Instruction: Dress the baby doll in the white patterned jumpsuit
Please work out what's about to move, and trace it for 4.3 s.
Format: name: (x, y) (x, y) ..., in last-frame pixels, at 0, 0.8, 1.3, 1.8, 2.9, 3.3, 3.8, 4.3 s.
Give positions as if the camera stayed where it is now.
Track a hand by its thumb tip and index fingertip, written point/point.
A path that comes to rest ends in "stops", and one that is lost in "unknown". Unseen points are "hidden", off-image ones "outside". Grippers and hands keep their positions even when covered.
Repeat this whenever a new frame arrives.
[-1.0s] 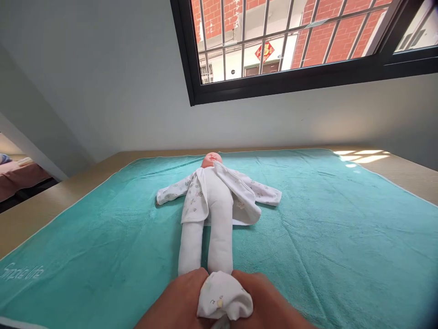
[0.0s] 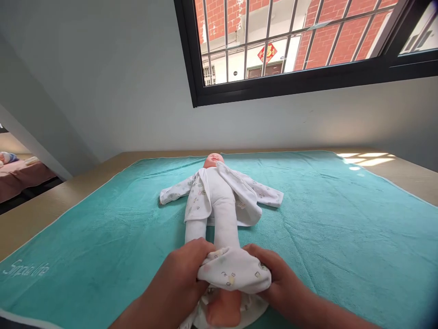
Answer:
white patterned baby pants: (233, 276) (200, 267) (194, 257) (184, 243) (183, 246) (184, 245) (173, 253) (175, 254)
left hand: (214, 272)/(215, 275) (176, 244)/(180, 248) (175, 219)/(179, 231) (173, 199)/(173, 212) (167, 217)/(176, 226) (169, 224)/(183, 214) (164, 215)/(170, 225) (165, 226)/(173, 225)
right hand: (244, 276)/(245, 276) (245, 266)/(236, 248) (181, 237)/(195, 230) (186, 267)/(167, 250) (178, 223)/(174, 233) (185, 209)/(176, 218) (173, 279)/(168, 267) (174, 282)/(170, 267)

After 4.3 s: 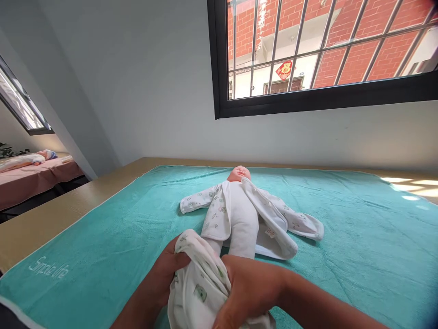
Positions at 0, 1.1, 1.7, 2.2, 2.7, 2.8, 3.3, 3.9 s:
white patterned baby pants: (202, 286) (194, 297) (174, 322) (178, 305) (190, 292) (191, 294) (202, 287) (202, 287)
left hand: (193, 250)/(198, 248) (194, 285)/(193, 267) unknown
right hand: outside/(199, 306) (210, 290)/(207, 285) (200, 327)/(193, 305) (203, 303)/(186, 286) (214, 321)/(194, 281) (223, 309)/(207, 276) (225, 276)/(223, 274) (256, 292)/(252, 291)

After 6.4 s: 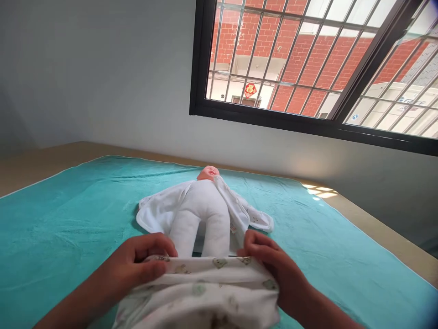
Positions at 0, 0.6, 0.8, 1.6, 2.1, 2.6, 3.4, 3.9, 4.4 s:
white patterned baby pants: (202, 292) (202, 285) (203, 283) (213, 230) (216, 236) (215, 220) (217, 233) (216, 235) (209, 237)
left hand: (176, 263)/(173, 264) (182, 255)/(187, 239) (188, 251)/(185, 222) (190, 214)/(195, 217) (196, 222)/(195, 210) (196, 195)/(195, 199) (199, 195)/(195, 196) unknown
right hand: (247, 250)/(253, 260) (236, 257)/(227, 233) (237, 254)/(226, 211) (237, 223)/(232, 211) (239, 226)/(228, 200) (231, 195)/(227, 194) (230, 197)/(230, 197) (229, 191)/(230, 198) (233, 196)/(232, 203)

